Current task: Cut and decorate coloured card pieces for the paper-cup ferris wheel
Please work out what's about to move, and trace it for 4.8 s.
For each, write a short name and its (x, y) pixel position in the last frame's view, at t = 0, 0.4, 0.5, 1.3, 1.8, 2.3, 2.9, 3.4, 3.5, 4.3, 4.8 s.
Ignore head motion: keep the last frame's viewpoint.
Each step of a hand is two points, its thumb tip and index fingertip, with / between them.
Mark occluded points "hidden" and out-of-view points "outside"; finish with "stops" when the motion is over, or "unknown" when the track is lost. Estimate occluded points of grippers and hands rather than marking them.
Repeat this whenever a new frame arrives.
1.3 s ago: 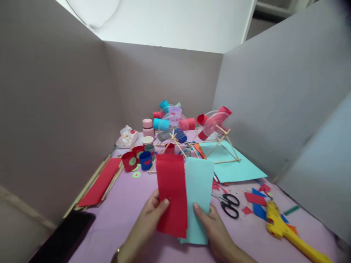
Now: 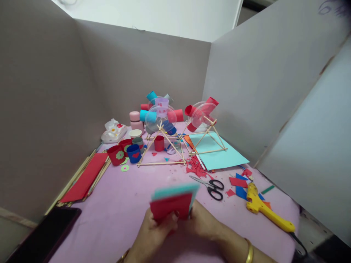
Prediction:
stack of turquoise card strips: (177, 191) (179, 214) (165, 185) (154, 197) (186, 193) (184, 183) (183, 186) (186, 179) (182, 188) (182, 197) (182, 185)
stack of red card strips: (171, 207) (179, 227) (168, 206) (158, 209) (180, 212) (181, 203) (180, 204) (184, 203) (183, 207) (181, 207) (182, 204)
left hand: (179, 217)/(185, 207) (183, 218)/(188, 211) (179, 212)/(183, 206) (170, 206)/(176, 204) (180, 217)/(186, 208) (185, 216)/(192, 201) (181, 216)/(190, 203) (184, 216)/(192, 209) (183, 217)/(191, 210) (183, 211)/(189, 202) (187, 210)/(193, 200)
right hand: (170, 225)/(161, 212) (170, 227)/(162, 223) (171, 225)/(163, 222) (169, 224)/(162, 214) (175, 217)/(166, 206) (178, 211)/(168, 207) (178, 211)/(169, 201) (180, 208)/(173, 207) (180, 210)/(173, 209) (181, 206)/(174, 202) (176, 212)/(171, 199)

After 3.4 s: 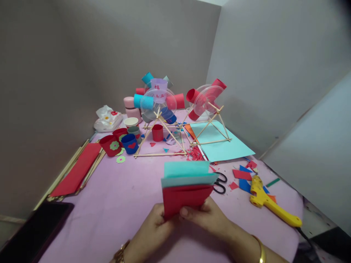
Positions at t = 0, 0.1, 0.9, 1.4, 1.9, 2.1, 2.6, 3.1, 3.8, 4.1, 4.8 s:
stack of turquoise card strips: (188, 175) (183, 185) (183, 195) (183, 181) (182, 175) (182, 176) (190, 182) (181, 176) (184, 176) (184, 181) (204, 155)
stack of red card strips: (185, 200) (183, 205) (182, 205) (182, 202) (181, 201) (179, 201) (183, 200) (178, 203) (183, 197) (184, 200) (195, 191)
left hand: (184, 215)/(194, 207) (184, 216)/(193, 207) (183, 209)/(190, 200) (188, 209)/(194, 197) (184, 204)/(190, 210) (184, 206)/(189, 209) (184, 208)/(191, 204) (176, 220)/(153, 185) (185, 210)/(192, 206) (185, 207)/(192, 197) (189, 211)/(192, 219)
right hand: (180, 211)/(172, 207) (180, 212)/(172, 210) (182, 209)/(173, 203) (176, 215)/(169, 199) (196, 232)/(205, 194) (189, 222)/(199, 191) (185, 201)/(179, 211) (178, 203)/(168, 201) (188, 198)/(177, 197) (187, 202)/(177, 202) (196, 183)/(192, 183)

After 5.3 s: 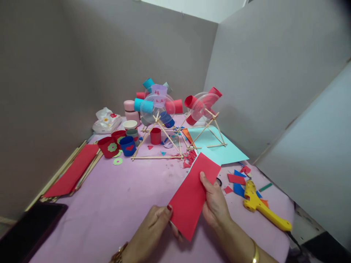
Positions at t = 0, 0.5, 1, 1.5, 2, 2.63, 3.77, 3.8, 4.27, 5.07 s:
stack of turquoise card strips: (192, 167) (195, 163) (193, 171) (190, 165) (169, 176) (128, 186) (147, 193) (148, 201) (168, 193) (144, 198)
stack of red card strips: (193, 196) (192, 195) (185, 194) (187, 192) (173, 207) (150, 203) (157, 204) (157, 208) (170, 206) (157, 208)
left hand: (174, 205)/(183, 240) (189, 219)/(184, 251) (173, 213)/(163, 185) (181, 220)/(167, 188) (171, 186)/(173, 193) (156, 199)/(165, 185) (166, 206)/(174, 189) (167, 209)/(175, 188) (175, 206)/(178, 216) (168, 205)/(175, 204)
right hand: (201, 171)/(200, 169) (199, 173)/(197, 171) (183, 194)/(178, 191) (177, 198)/(173, 195) (170, 217)/(166, 217) (165, 221)/(160, 218) (167, 224)/(159, 217) (167, 223)/(159, 218) (166, 219)/(157, 205) (170, 224)/(158, 212)

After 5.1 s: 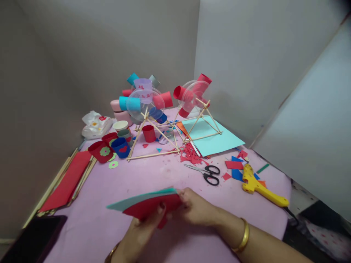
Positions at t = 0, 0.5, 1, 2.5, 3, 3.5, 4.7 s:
stack of turquoise card strips: (140, 199) (126, 183) (129, 185) (160, 194) (158, 194) (161, 195) (156, 184)
stack of red card strips: (154, 207) (149, 194) (151, 192) (159, 209) (160, 208) (160, 209) (161, 199)
left hand: (164, 202)/(173, 199) (156, 196)/(159, 182) (160, 196)/(160, 179) (172, 213)/(175, 188) (173, 207)/(176, 183) (174, 210)/(178, 187) (170, 201)/(175, 191)
right hand: (169, 220)/(156, 210) (163, 232)/(163, 183) (162, 221)/(165, 183) (174, 220)/(164, 199) (178, 221)/(174, 191) (181, 211)/(192, 165) (181, 208)/(162, 203)

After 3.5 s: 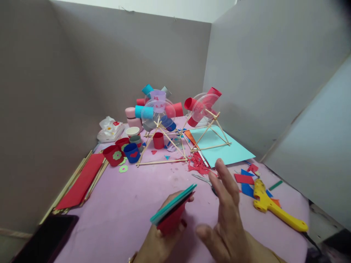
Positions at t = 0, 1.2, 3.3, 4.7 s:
stack of turquoise card strips: (173, 204) (167, 192) (192, 184) (180, 178)
stack of red card strips: (173, 218) (171, 208) (187, 211) (177, 205)
left hand: (187, 221)/(190, 197) (181, 211)/(185, 201) (190, 204)/(197, 208) (182, 198)/(186, 203)
right hand: (197, 222)/(208, 176) (190, 219)/(172, 213) (191, 192)/(183, 193) (219, 185)/(209, 173)

